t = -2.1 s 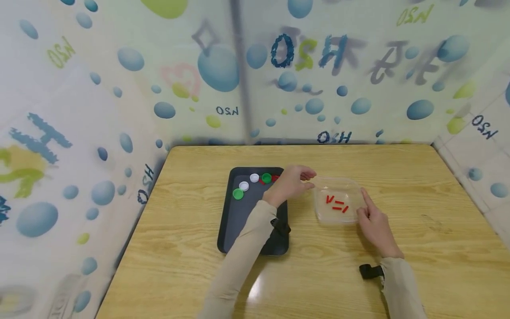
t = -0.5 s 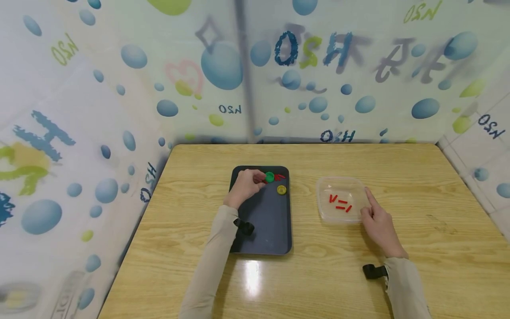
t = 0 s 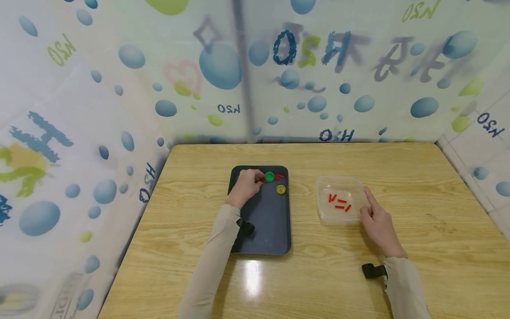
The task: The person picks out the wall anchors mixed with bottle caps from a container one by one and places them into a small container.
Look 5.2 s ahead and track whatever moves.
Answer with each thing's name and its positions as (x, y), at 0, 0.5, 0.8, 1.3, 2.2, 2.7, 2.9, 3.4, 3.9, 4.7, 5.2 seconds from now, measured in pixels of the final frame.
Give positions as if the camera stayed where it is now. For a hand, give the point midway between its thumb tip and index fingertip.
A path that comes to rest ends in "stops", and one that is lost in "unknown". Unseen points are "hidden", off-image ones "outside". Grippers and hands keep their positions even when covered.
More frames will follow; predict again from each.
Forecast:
red wall anchor: (264, 182) (265, 183) (267, 183) (269, 183) (284, 173) (298, 172) (306, 172) (324, 178) (336, 184) (335, 203) (335, 203)
left hand: (259, 180) (262, 181) (262, 182) (263, 180) (279, 171) (292, 171) (300, 172) (317, 178) (329, 183) (333, 186) (318, 179)

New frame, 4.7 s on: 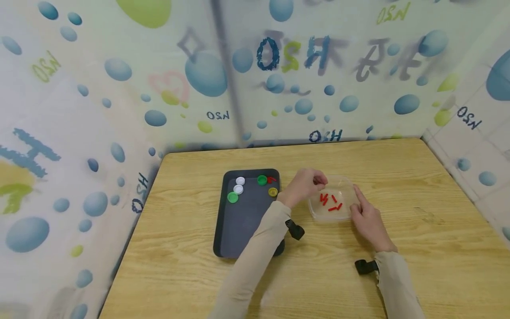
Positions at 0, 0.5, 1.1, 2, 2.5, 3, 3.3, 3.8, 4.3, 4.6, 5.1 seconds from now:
dark green bottle cap: (262, 180) (262, 180) hidden hidden hidden (256, 178) hidden hidden hidden (246, 180) (246, 180)
left hand: (322, 186) (307, 179) (283, 175) (274, 177) (270, 178) (259, 178) (261, 177) (266, 179) (267, 181) stops

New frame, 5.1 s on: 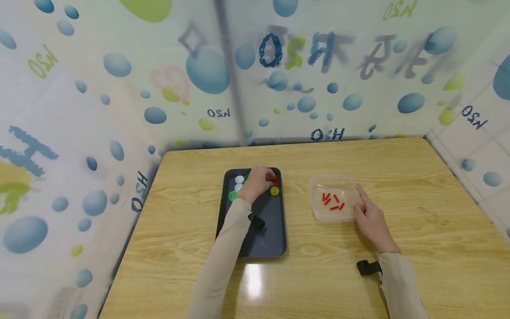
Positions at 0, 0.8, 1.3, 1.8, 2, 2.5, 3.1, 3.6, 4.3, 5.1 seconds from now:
red wall anchor: (272, 181) (273, 180) (275, 177) (284, 174) (288, 175) (299, 178) (319, 187) (321, 198) stops
left hand: (271, 181) (267, 181) (270, 176) (279, 173) (281, 174) (293, 177) (314, 186) (323, 191) (285, 173) (268, 176)

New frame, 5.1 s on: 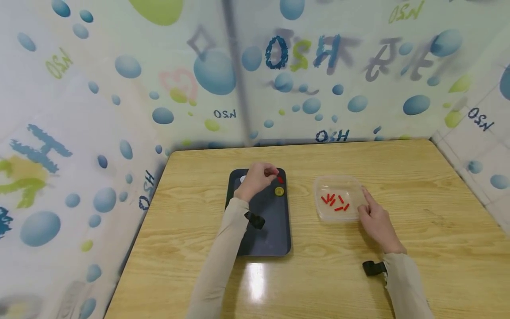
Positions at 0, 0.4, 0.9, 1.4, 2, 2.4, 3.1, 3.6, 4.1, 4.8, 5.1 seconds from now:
red wall anchor: (279, 180) (279, 180) (280, 179) (279, 181) (279, 181) (279, 181) (280, 182) (279, 180) (284, 175) (294, 174) (300, 174)
left hand: (273, 176) (276, 177) (276, 177) (274, 180) (273, 182) (276, 184) (276, 185) (275, 181) (280, 177) (291, 175) (297, 176)

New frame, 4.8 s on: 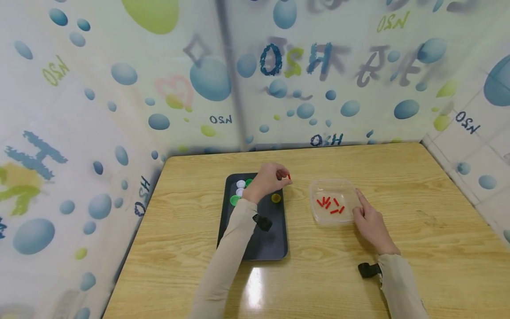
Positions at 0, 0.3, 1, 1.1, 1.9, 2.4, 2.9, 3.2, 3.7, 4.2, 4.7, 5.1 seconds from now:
red wall anchor: (289, 177) (295, 177) (310, 179) (313, 180) (330, 188) (335, 193) (332, 205) stops
left hand: (287, 179) (292, 179) (308, 182) (311, 183) (327, 191) (333, 195) (331, 194) (328, 190) (316, 186) (302, 181) (290, 176) (282, 174)

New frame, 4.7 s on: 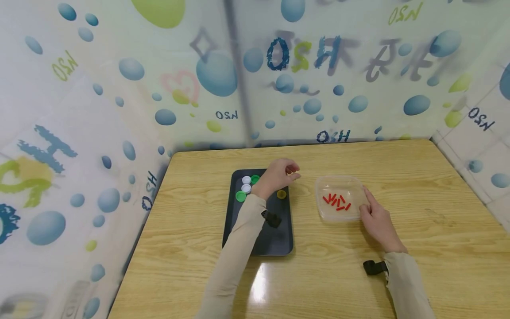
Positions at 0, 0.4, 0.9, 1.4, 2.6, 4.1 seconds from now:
red wall anchor: (284, 181) (284, 181) (284, 181) (284, 181) (283, 180) (299, 175)
left hand: (296, 173) (288, 171) (283, 175) (281, 178) (281, 182) (296, 176)

